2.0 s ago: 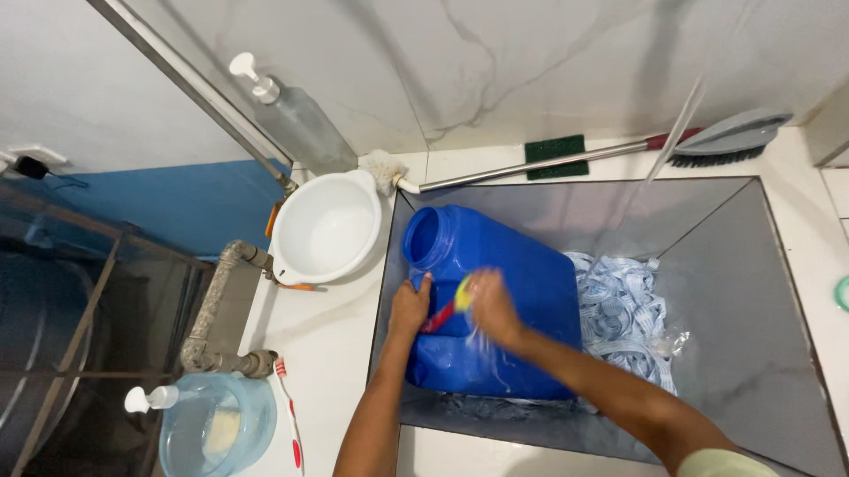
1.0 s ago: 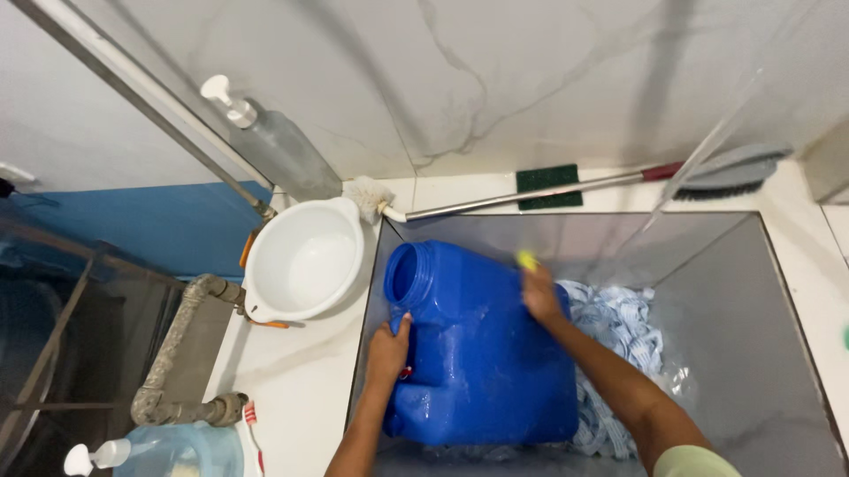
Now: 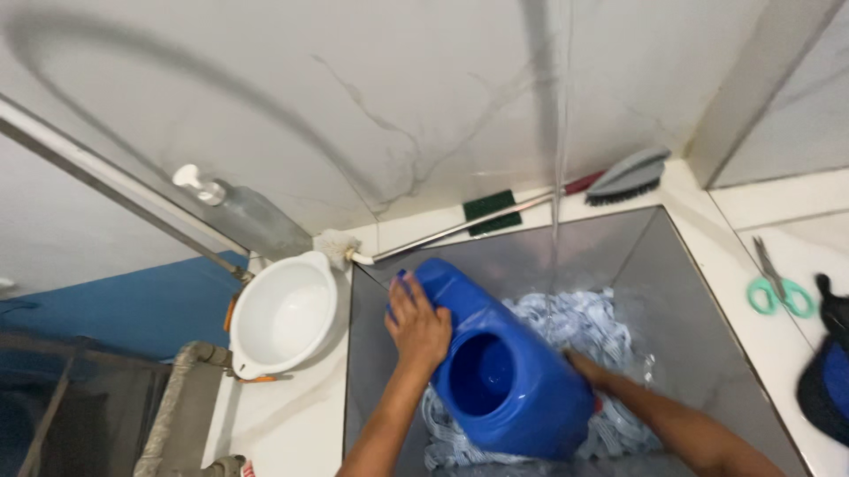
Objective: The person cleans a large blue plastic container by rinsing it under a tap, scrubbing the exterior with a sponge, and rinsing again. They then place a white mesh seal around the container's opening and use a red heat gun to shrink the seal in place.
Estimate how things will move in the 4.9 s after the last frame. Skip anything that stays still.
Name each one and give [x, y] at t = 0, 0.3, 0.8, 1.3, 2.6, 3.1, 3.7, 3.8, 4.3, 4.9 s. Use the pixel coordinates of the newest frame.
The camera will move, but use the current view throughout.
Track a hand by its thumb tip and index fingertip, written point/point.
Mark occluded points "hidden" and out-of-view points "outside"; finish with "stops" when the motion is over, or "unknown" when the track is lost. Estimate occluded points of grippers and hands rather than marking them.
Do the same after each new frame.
large blue plastic jerrycan: [504, 371] [492, 358] [491, 356] [473, 360] [515, 355] [550, 359] [558, 347] [558, 356] [548, 360] [508, 385]
yellow sponge with green backing: [500, 258] [482, 252] [525, 254] [540, 349] [544, 365] [644, 270] [586, 265] [577, 264] [537, 261] [541, 286]
left hand: [440, 307]/[409, 282] [453, 323]/[434, 304] [480, 310]/[467, 304] [429, 305]/[423, 307] [487, 274]/[460, 258] [544, 309]/[503, 301] [563, 325]/[542, 313] [557, 340]/[537, 321] [526, 324]/[513, 313] [439, 373]/[440, 362]
right hand: [529, 310]/[518, 318] [481, 276]/[485, 255] [503, 264]/[508, 247] [510, 343]/[514, 328] [524, 399]/[540, 337] [638, 269]/[633, 252] [529, 221]/[533, 249] [546, 199]/[544, 226] [524, 220]/[531, 245] [548, 296]/[539, 292]

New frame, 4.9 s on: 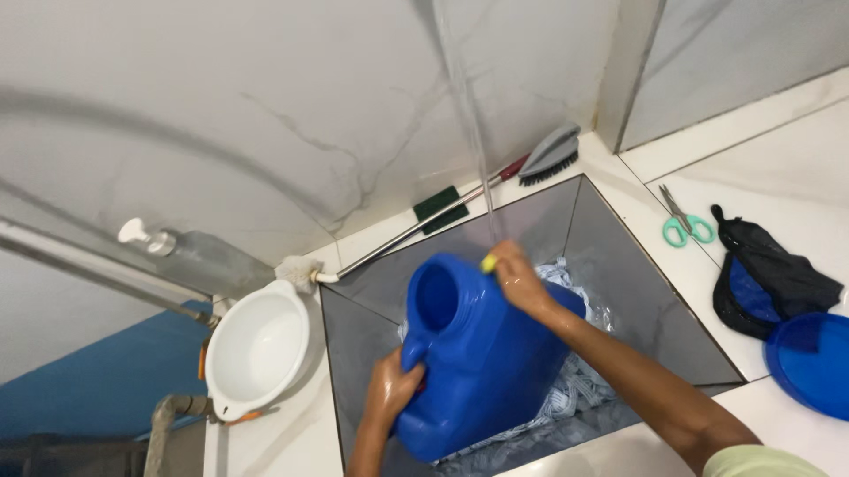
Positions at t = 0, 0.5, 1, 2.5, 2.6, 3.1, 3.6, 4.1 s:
large blue plastic jerrycan: [480, 360] [467, 384] [497, 335] [565, 301] [567, 300] [561, 317] [507, 302] [483, 328]
yellow sponge with green backing: [490, 264] [453, 321] [636, 183] stops
left hand: [415, 365]/[415, 355] [394, 399]/[392, 388] [459, 304]/[436, 301] [553, 282]/[516, 278] [552, 285]/[516, 270] [557, 297]/[519, 289] [488, 253]/[465, 263] [434, 294]/[420, 289]
right hand: [499, 271]/[490, 270] [480, 325]/[473, 321] [562, 197]/[560, 187] outside outside outside [787, 359]/[777, 379] [485, 200]/[480, 212]

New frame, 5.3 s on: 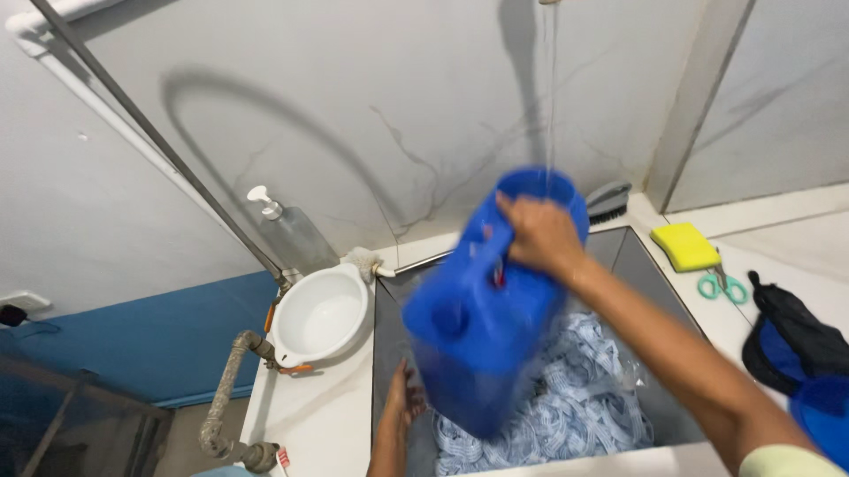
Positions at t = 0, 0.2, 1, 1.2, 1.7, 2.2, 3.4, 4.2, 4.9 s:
large blue plastic jerrycan: [491, 305] [506, 281] [446, 271] [493, 329] [491, 328] [559, 273] [539, 354] [533, 363] [444, 372]
left hand: [400, 355]/[420, 368] [418, 370]/[441, 370] [312, 366]/[335, 360] [359, 390]/[380, 398] [352, 380]/[374, 382] [535, 147]/[531, 145] [515, 319]/[502, 309] [487, 354]/[484, 344] [345, 441]/[342, 423]
right hand: [492, 238]/[504, 203] [515, 181]/[534, 166] [536, 167]/[549, 169] [534, 203]/[562, 202] [544, 234]/[552, 217] [574, 315]/[561, 305] [529, 280]/[522, 271] [526, 264]/[519, 255] [502, 257]/[503, 254]

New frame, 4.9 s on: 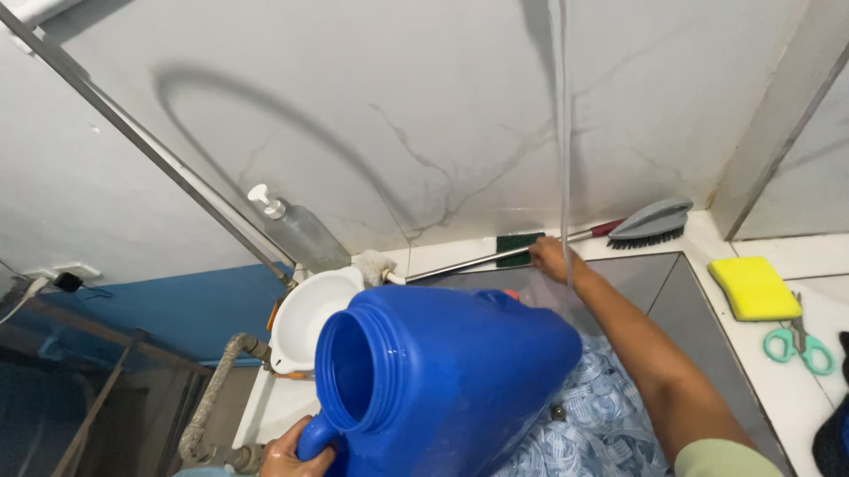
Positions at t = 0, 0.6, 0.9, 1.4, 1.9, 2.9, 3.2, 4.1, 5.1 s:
large blue plastic jerrycan: [444, 384] [476, 378] [470, 370] [465, 371] [469, 374] [548, 377] [565, 376] [557, 373] [551, 367]
dark green scouring pad: [520, 249] [614, 278] hidden hidden hidden [543, 247] stops
left hand: [331, 444]/[331, 425] [369, 449]/[370, 419] [375, 452]/[376, 425] [371, 467]/[372, 436] [366, 452]/[372, 426] [548, 354]/[529, 336] [573, 355]/[551, 347] [526, 340]/[519, 323] [526, 331]/[518, 321]
right hand: [532, 257]/[533, 254] [634, 269]/[608, 258] [603, 296]/[560, 315] [607, 253]/[562, 273] [573, 351]/[560, 343] [555, 260]/[556, 276] [539, 257]/[536, 262] [569, 343]/[609, 315] [708, 298]/[742, 251]

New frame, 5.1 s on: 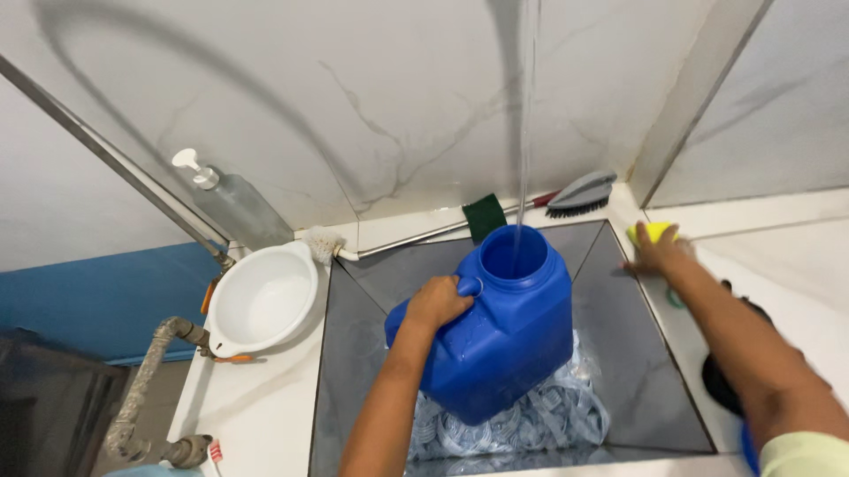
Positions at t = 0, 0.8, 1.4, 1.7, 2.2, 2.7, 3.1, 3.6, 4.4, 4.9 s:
large blue plastic jerrycan: [494, 329] [535, 337] [520, 346] [496, 346] [499, 348] [504, 342] [499, 333] [512, 330] [489, 334] [481, 332]
yellow sponge with green backing: [651, 235] [563, 254] [552, 306] [582, 362] [583, 369] [615, 327] [641, 291] [676, 245] stops
left hand: [470, 298]/[462, 290] [547, 330]/[532, 310] [507, 333]/[507, 317] [485, 331]/[480, 320] [484, 331]/[479, 323] [485, 325]/[479, 320] [481, 306]/[475, 303] [517, 314]/[497, 305] [457, 298]/[450, 291] [458, 299]/[448, 290]
right hand: [615, 258]/[639, 218] [575, 213]/[557, 228] [527, 264]/[521, 292] [542, 398]/[562, 362] [534, 405]/[552, 384] [490, 290]/[507, 308] [637, 210]/[644, 225] [506, 207]/[505, 210] [512, 319]/[535, 290] [493, 247]/[491, 254]

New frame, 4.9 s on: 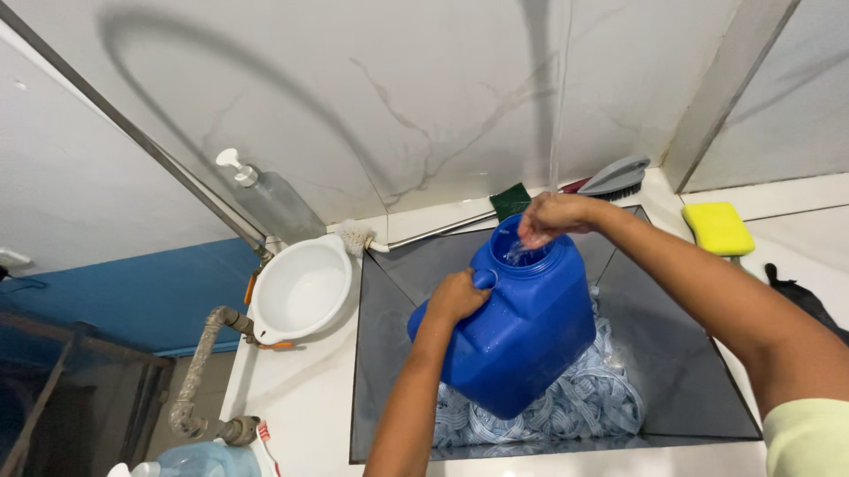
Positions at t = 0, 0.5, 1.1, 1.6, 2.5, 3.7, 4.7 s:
large blue plastic jerrycan: [511, 321] [548, 323] [505, 317] [438, 293] [430, 263] [460, 274] [537, 243]
left hand: [487, 288]/[477, 280] [529, 254]/[515, 264] [398, 333]/[411, 342] [322, 359]/[355, 358] [296, 353]/[326, 346] [317, 350]/[342, 345] [292, 306]/[291, 301]
right hand: [523, 236]/[520, 243] [540, 237]/[539, 228] [498, 251]/[500, 211] [512, 163]/[534, 153] [508, 155]/[525, 146] [519, 171]/[547, 169] [526, 284]/[538, 285]

